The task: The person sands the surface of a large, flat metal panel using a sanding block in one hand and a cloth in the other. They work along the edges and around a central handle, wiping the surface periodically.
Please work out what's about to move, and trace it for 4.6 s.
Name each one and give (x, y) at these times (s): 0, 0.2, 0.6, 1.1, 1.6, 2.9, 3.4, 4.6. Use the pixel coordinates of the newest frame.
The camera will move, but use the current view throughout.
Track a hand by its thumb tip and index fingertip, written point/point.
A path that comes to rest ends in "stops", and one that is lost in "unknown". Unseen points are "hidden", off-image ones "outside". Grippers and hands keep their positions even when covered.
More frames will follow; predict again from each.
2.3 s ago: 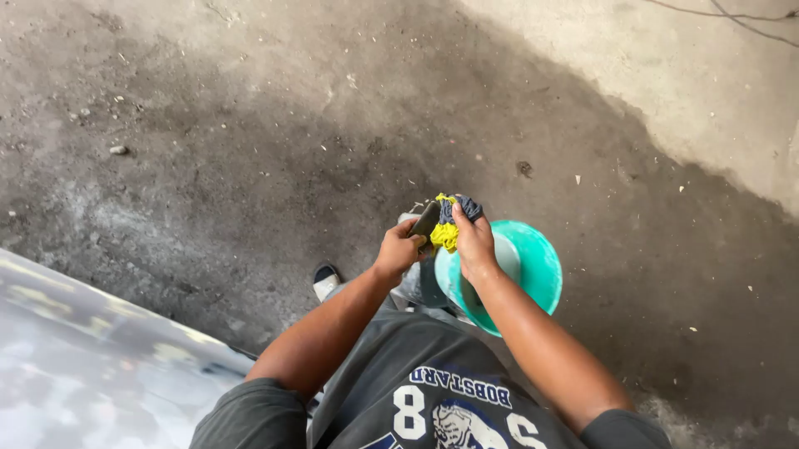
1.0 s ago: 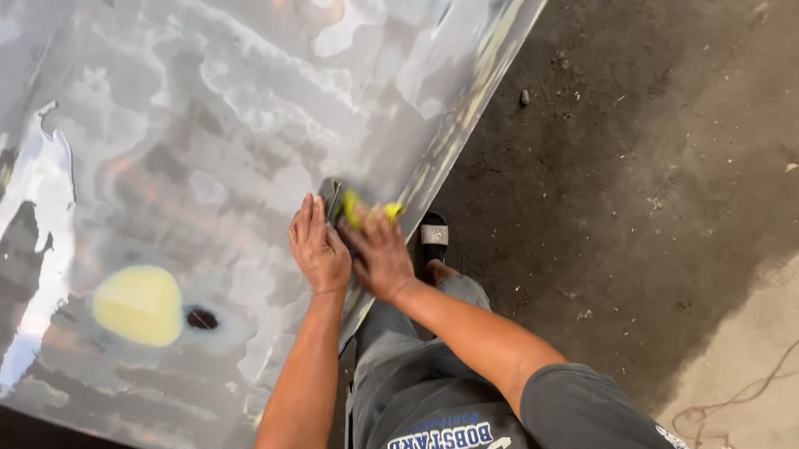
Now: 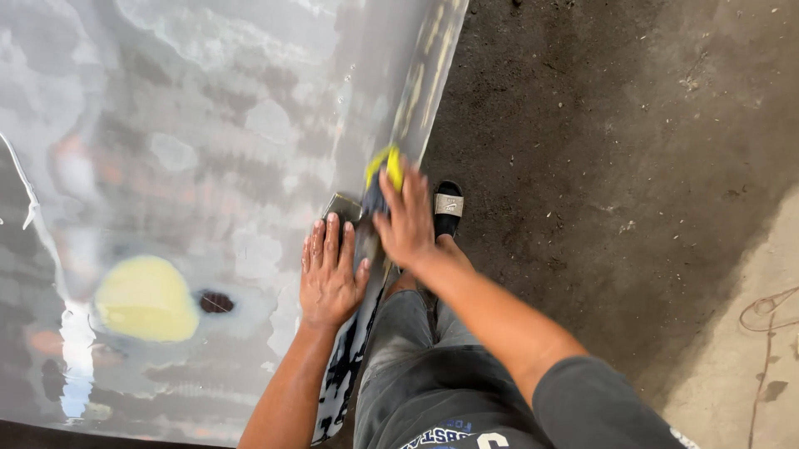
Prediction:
yellow and gray cloth: (382, 178) (377, 50) (434, 191) (441, 200) (443, 203) (391, 227) (368, 233) (345, 185)
dark sanding block with yellow edge: (342, 212) (343, 218) (384, 211) (397, 232) (400, 217) hidden hidden (372, 240)
left hand: (364, 261)/(346, 222) (365, 266)/(345, 229) (392, 257)/(385, 217) (399, 278)/(399, 238) (403, 263)/(400, 222) (359, 266)/(367, 227) (368, 286)/(353, 240) (355, 209)/(354, 176)
right hand: (372, 211)/(384, 171) (369, 94)/(376, 42) (422, 200)/(436, 177) (453, 195)/(447, 179) (449, 202)/(448, 183) (383, 232)/(406, 212) (366, 242)/(379, 221) (382, 258)/(376, 239)

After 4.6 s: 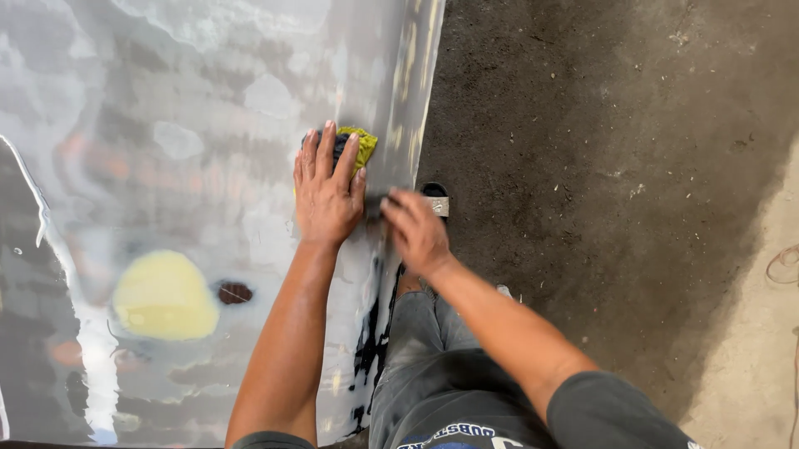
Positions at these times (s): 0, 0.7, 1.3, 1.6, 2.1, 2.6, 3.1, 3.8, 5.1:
yellow and gray cloth: (346, 148) (352, 107) (352, 107) (349, 107) (350, 108) (360, 90) (363, 31) (361, 11) (321, 61)
dark sanding block with yellow edge: (380, 207) (409, 126) (409, 124) (387, 201) (396, 150) (421, 54) (426, 7) outside (383, 61)
left hand: (359, 173)/(353, 138) (366, 127)/(360, 88) (365, 127)/(357, 89) (364, 128)/(356, 90) (367, 129)/(358, 90) (383, 113)/(376, 73) (383, 57)/(374, 15) (379, 29)/outside (336, 75)/(319, 41)
right hand: (393, 225)/(384, 204) (416, 141)/(417, 120) (419, 138)/(421, 120) (394, 223)/(388, 197) (402, 173)/(400, 147) (423, 77)/(426, 49) (432, 35)/(432, 3) (427, 10)/outside (392, 90)/(382, 55)

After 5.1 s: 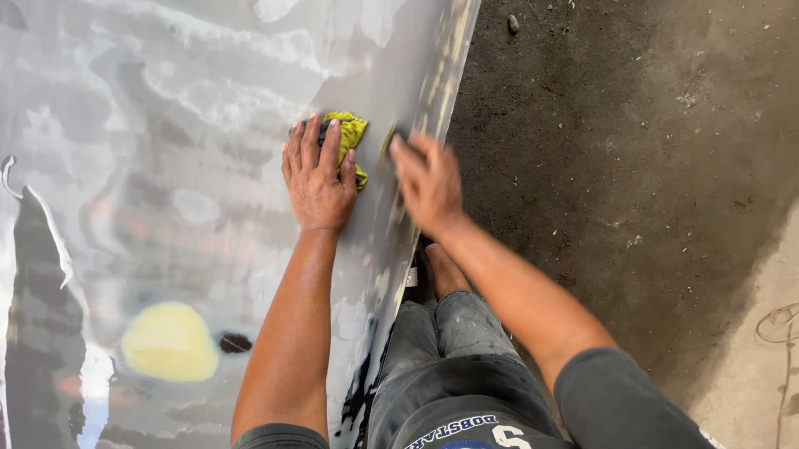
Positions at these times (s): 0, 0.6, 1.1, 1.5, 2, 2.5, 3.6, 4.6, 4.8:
yellow and gray cloth: (337, 141) (309, 201) (314, 211) (316, 212) (315, 208) (334, 189) (340, 85) stops
dark sanding block with yellow edge: (395, 145) (369, 205) (391, 186) (379, 266) (386, 306) (368, 259) (390, 145) (434, 10) (385, 202)
left hand: (349, 153)/(337, 123) (324, 217)/(311, 188) (330, 225)/(320, 197) (332, 225)/(322, 196) (331, 224)/(320, 195) (352, 204)/(342, 173) (352, 96)/(336, 65) stops
right hand: (401, 169)/(394, 141) (375, 224)/(362, 203) (392, 205)/(384, 184) (393, 278)/(376, 265) (386, 319)/(382, 303) (378, 278)/(362, 260) (399, 161)/(383, 139) (429, 43)/(435, 6) (407, 207)/(378, 199)

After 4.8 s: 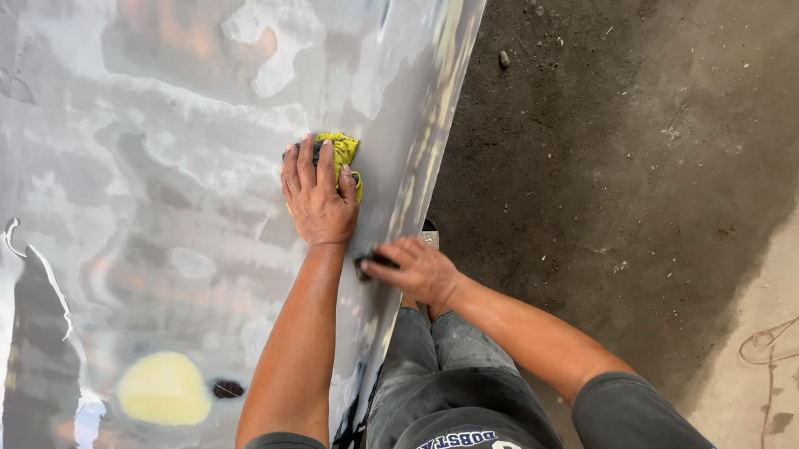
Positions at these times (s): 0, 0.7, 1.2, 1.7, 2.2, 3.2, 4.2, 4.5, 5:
yellow and gray cloth: (330, 157) (328, 149) (379, 197) (394, 160) (382, 157) (355, 109) (346, 90) stops
dark sanding block with yellow edge: (371, 266) (379, 244) (446, 190) (471, 176) (427, 197) (382, 205) (392, 131) outside outside
left hand: (342, 168)/(327, 142) (346, 158)/(333, 129) (408, 225)/(411, 193) (420, 185)/(429, 158) (408, 182)/(406, 148) (374, 123)/(365, 89) (364, 100)/(347, 72) stops
right hand: (391, 269)/(364, 265) (390, 259)/(373, 243) (456, 195)/(448, 184) (470, 182)/(471, 172) (425, 204)/(427, 189) (400, 229)/(386, 212) (398, 156)/(392, 140) (429, 18)/outside outside

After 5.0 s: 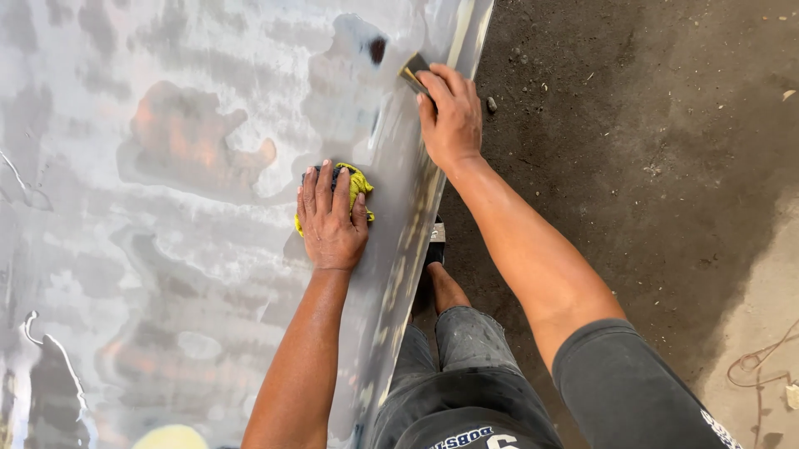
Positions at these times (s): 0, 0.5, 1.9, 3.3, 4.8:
yellow and gray cloth: (340, 187) (324, 196) (386, 136) (371, 186) (382, 302)
dark sanding block with yellow edge: (418, 75) (427, 62) (423, 209) (428, 148) (443, 242)
left hand: (358, 196)/(344, 171) (334, 193)/(320, 178) (417, 161)/(423, 133) (397, 205)/(394, 176) (402, 329)/(416, 303)
right hand: (421, 97)/(422, 74) (424, 92)/(421, 74) (426, 225)/(431, 208) (431, 170)/(432, 152) (437, 249)/(439, 237)

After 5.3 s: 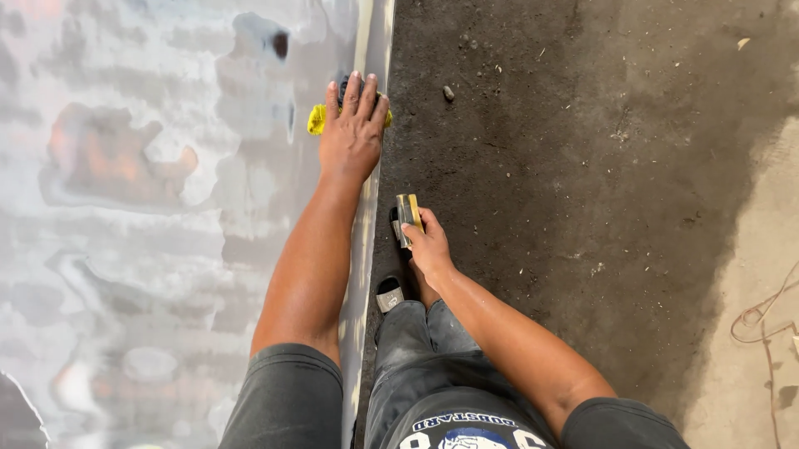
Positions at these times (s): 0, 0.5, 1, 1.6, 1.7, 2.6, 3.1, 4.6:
yellow and gray cloth: (348, 104) (335, 266) (319, 392) outside outside (316, 419) (312, 441) (318, 391)
dark sanding block with yellow edge: (408, 217) (392, 261) (385, 353) (388, 385) (391, 382) (396, 383) (393, 392) (380, 351)
left hand: (373, 127)/(384, 98) (361, 285)/(370, 254) (343, 404)/(348, 377) outside/(341, 433) outside/(348, 419) (350, 424)/(348, 391) (347, 448)/(348, 413) (347, 388)/(349, 357)
right hand: (404, 227)/(404, 216) (387, 269)/(387, 258) (382, 362)/(379, 348) (385, 395)/(384, 377) (389, 394)/(388, 375) (394, 394)/(393, 375) (391, 404)/(391, 384) (380, 362)/(378, 345)

